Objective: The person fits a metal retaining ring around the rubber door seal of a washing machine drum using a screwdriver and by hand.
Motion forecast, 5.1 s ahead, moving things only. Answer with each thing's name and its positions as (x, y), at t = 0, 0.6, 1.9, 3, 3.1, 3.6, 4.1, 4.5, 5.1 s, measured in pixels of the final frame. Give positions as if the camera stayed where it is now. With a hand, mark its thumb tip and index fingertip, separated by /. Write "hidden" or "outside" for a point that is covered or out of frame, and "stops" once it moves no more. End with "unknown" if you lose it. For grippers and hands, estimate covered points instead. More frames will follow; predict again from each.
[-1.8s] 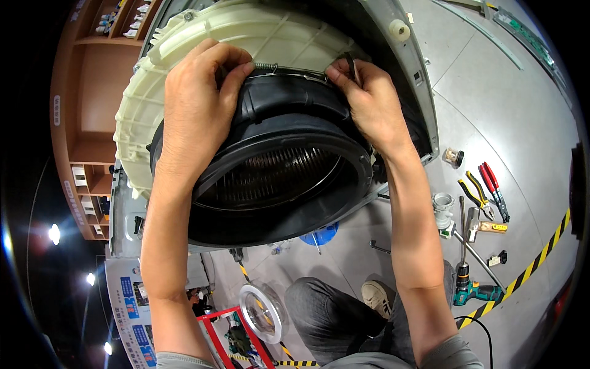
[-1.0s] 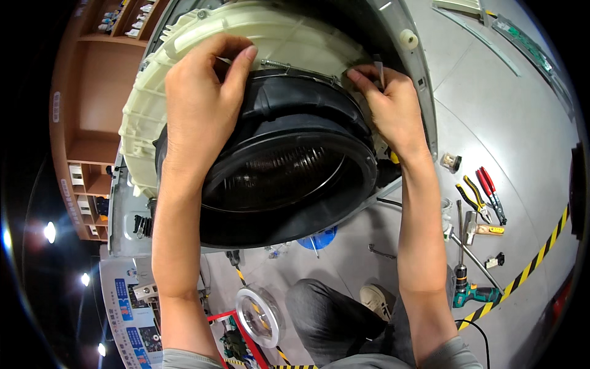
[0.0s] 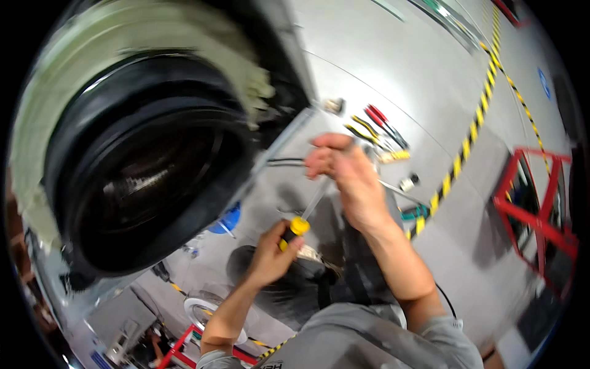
yellow and black screwdriver: (301, 223) (71, 269) (39, 167) hidden hidden hidden hidden hidden hidden
metal wire retaining ring: (138, 55) (200, 69) (190, 95) (179, 87) (178, 86) (176, 86) (172, 87) (170, 84) (166, 55)
left hand: (303, 244)/(299, 236) (77, 303)/(50, 281) (27, 197)/(22, 174) unknown
right hand: (349, 147)/(313, 142) (237, 46)/(233, 57) (232, 65)/(231, 66) (224, 64)/(225, 65) (222, 66)/(224, 66) (222, 66)/(223, 67) (220, 68)/(223, 68) (219, 71)/(220, 69) (217, 59)/(222, 67)

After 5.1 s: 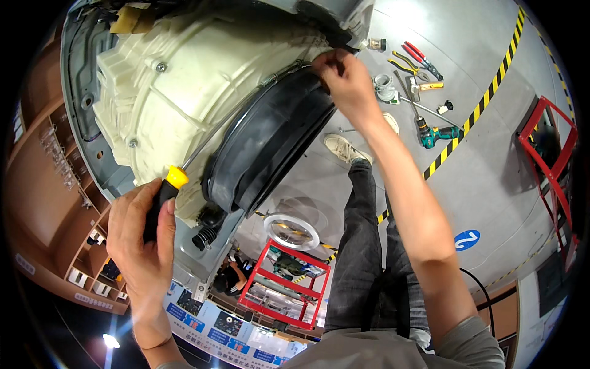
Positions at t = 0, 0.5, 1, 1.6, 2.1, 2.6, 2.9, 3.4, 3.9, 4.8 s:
yellow and black screwdriver: (181, 173) (184, 174) (187, 166) (190, 168) (191, 168) (193, 169) (195, 167) (199, 162) (191, 162) (192, 160)
left hand: (165, 202)/(155, 180) (173, 212)/(155, 185) (173, 221)/(152, 192) (172, 219)/(150, 191) (177, 215)/(156, 190) (181, 213)/(163, 188) (179, 213)/(165, 192) (189, 212)/(172, 188) (174, 208)/(158, 188) (175, 205)/(157, 184)
right hand: (310, 67)/(310, 68) (207, 122)/(200, 138) (229, 105)/(220, 126) (225, 107)/(216, 124) (225, 106)/(216, 124) (225, 105)/(217, 124) (227, 102)/(217, 120) (230, 105)/(221, 118) stops

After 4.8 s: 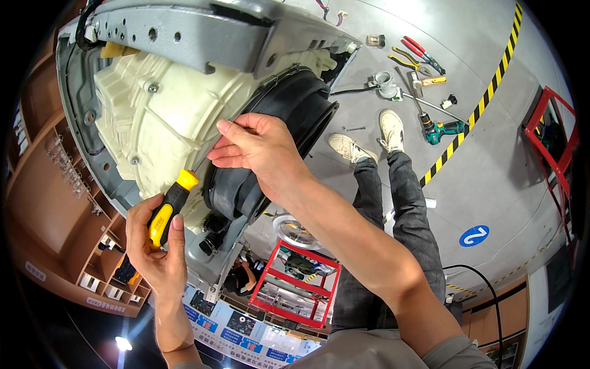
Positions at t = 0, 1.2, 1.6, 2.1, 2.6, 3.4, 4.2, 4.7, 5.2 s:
yellow and black screwdriver: (190, 175) (190, 175) (187, 172) (188, 172) (186, 170) (191, 162) (161, 168) (191, 163) (185, 158)
metal wire retaining ring: (267, 81) (267, 81) (270, 82) (271, 80) (268, 80) (272, 76) (237, 75) (277, 73) (276, 73)
left hand: (177, 217)/(160, 199) (168, 217)/(157, 200) (171, 216)/(153, 198) (173, 216)/(155, 193) (162, 203)/(150, 187) (174, 202)/(158, 183) (141, 192)/(129, 171) (179, 207)/(159, 185) (161, 196)/(139, 175)
right hand: (220, 119)/(217, 134) (265, 104)/(260, 111) (302, 76)/(301, 73) (295, 78)/(298, 71) (294, 79)/(298, 70) (297, 78)/(300, 69) (269, 77)/(270, 68) (298, 74)/(300, 65) (299, 72)/(301, 64)

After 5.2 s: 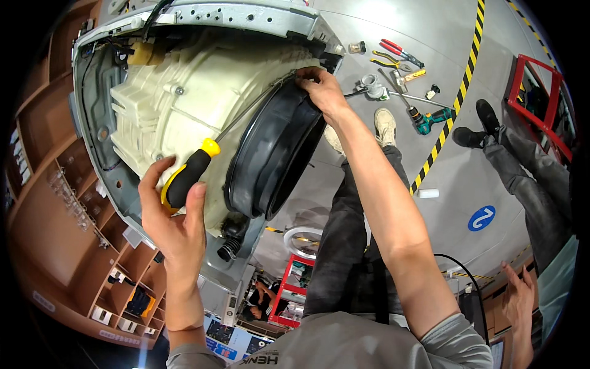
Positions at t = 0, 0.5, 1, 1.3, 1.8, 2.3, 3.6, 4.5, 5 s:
left hand: (191, 180)/(170, 161) (187, 181)/(170, 158) (184, 176)/(169, 153) (181, 177)/(168, 156) (181, 175)/(161, 151) (178, 177)/(160, 155) (176, 185)/(154, 161) (185, 179)/(160, 152) (180, 178)/(155, 153)

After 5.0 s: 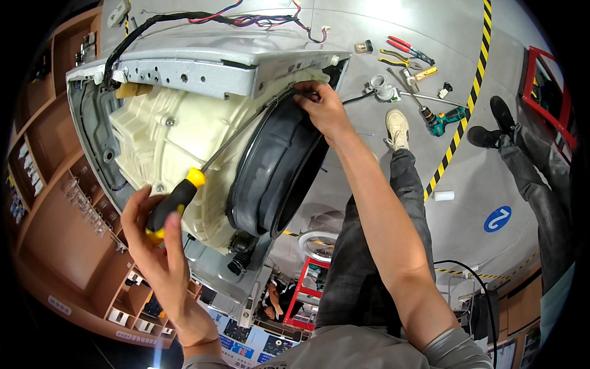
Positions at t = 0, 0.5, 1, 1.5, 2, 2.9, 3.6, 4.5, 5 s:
left hand: (177, 214)/(151, 191) (187, 223)/(164, 204) (175, 220)/(157, 198) (175, 216)/(148, 194) (176, 221)/(153, 199) (156, 218)/(150, 198) (169, 219)/(153, 198) (177, 222)/(154, 196) (172, 220)/(156, 193)

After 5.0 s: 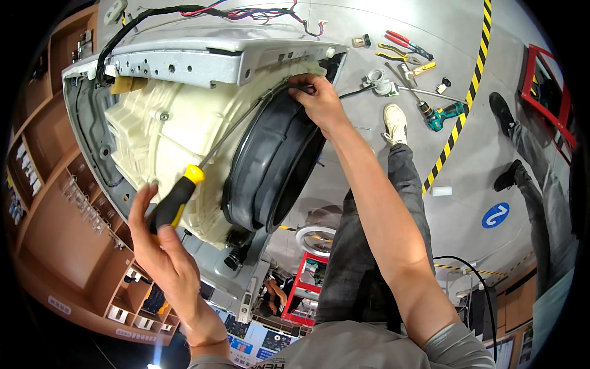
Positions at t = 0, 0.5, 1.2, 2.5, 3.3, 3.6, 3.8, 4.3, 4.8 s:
left hand: (165, 215)/(150, 189) (178, 215)/(150, 189) (161, 212)/(146, 190) (178, 217)/(152, 186) (155, 205)/(143, 185) (179, 213)/(150, 187) (180, 217)/(154, 187) (177, 219)/(158, 191) (163, 214)/(153, 191)

